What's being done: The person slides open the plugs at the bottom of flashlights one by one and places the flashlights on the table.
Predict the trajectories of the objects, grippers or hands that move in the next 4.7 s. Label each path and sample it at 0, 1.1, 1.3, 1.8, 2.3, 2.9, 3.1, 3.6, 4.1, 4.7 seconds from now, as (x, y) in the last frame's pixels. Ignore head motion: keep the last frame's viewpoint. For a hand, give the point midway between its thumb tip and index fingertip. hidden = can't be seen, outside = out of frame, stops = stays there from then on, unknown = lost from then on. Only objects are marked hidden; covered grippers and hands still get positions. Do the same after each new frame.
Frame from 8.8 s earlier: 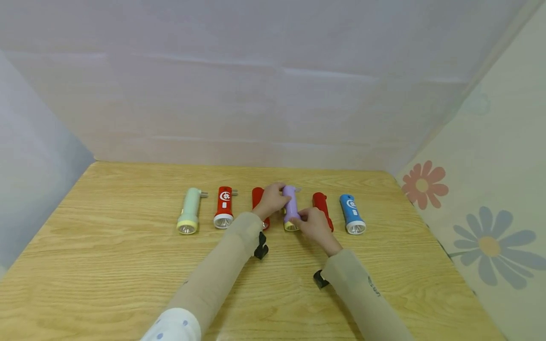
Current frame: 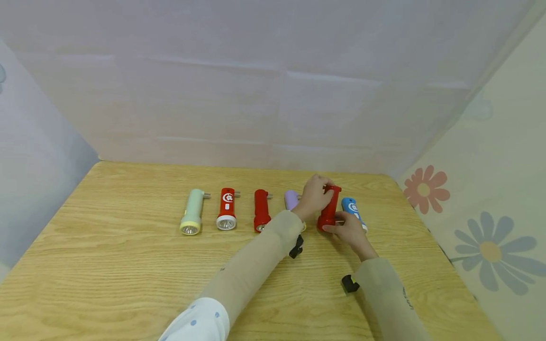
left hand: (340, 189) (340, 186) (341, 188) (342, 191) (344, 195) (344, 199) stops

